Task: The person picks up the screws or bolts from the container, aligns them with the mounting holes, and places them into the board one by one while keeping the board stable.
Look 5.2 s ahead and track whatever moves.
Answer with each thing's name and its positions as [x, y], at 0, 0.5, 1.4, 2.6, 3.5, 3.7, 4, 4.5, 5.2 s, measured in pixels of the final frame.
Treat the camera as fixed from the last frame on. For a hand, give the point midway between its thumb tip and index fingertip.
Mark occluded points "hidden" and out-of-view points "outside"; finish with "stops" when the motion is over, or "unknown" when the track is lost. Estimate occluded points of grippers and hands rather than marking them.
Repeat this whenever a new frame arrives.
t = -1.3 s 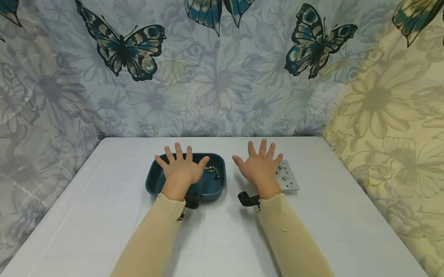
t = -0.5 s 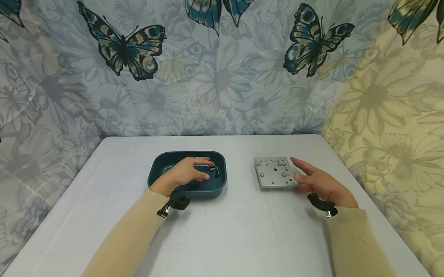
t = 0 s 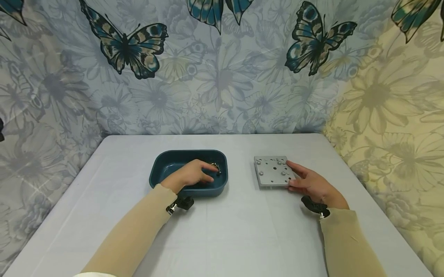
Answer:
black bolt: hidden hidden [213, 178] [210, 158] [244, 166] [256, 170] [264, 176] [268, 180] [268, 181]
left hand: [222, 176] [222, 177] [221, 181] [217, 152] [251, 161] [262, 165] [272, 172] [277, 176] [277, 178]

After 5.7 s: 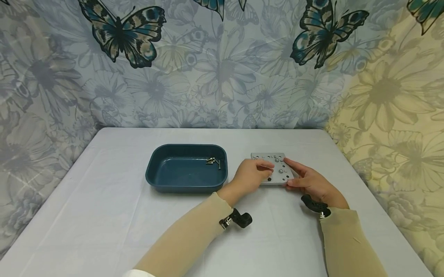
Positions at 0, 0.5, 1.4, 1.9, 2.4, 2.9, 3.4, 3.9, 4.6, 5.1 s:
silver screw: [219, 163] [219, 163] hidden hidden [217, 170] [218, 169] [214, 161] [217, 150] [245, 151] [254, 151]

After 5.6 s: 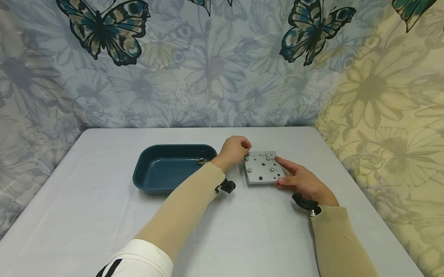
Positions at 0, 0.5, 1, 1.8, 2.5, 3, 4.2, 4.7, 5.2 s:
left hand: [256, 149] [256, 151] [252, 147] [209, 154] [211, 166] [213, 169] [214, 173] [213, 175] [215, 165]

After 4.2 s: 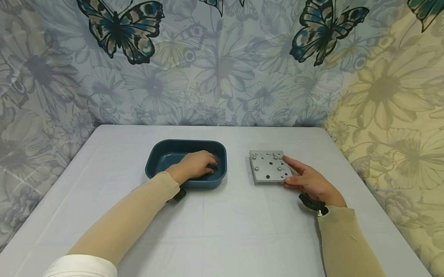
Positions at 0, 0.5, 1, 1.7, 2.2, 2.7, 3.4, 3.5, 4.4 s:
silver screw: hidden [213, 168] [216, 163] [211, 155] [222, 151] [241, 153] [258, 153] [260, 153] [262, 154]
left hand: [222, 171] [221, 172] [223, 163] [220, 154] [229, 149] [248, 150] [266, 151] [267, 150] [270, 151]

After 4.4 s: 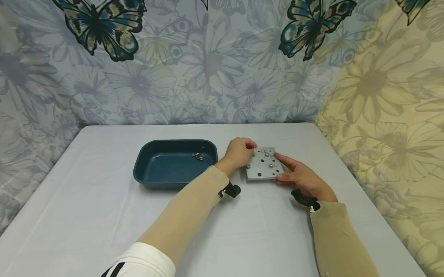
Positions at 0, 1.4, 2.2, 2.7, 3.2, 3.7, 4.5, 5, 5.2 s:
left hand: [261, 148] [205, 132] [206, 160] [204, 162] [201, 161] [200, 164] [202, 162] [203, 155] [203, 153]

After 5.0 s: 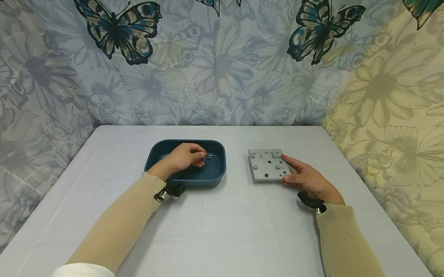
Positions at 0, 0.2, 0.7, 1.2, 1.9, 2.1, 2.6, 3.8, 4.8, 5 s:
silver screw: [205, 157] [206, 155] [210, 153] [228, 152] [268, 166] [271, 170] [278, 171] stops
left hand: [211, 155] [211, 152] [217, 151] [235, 152] [275, 166] [280, 168] [286, 170] stops

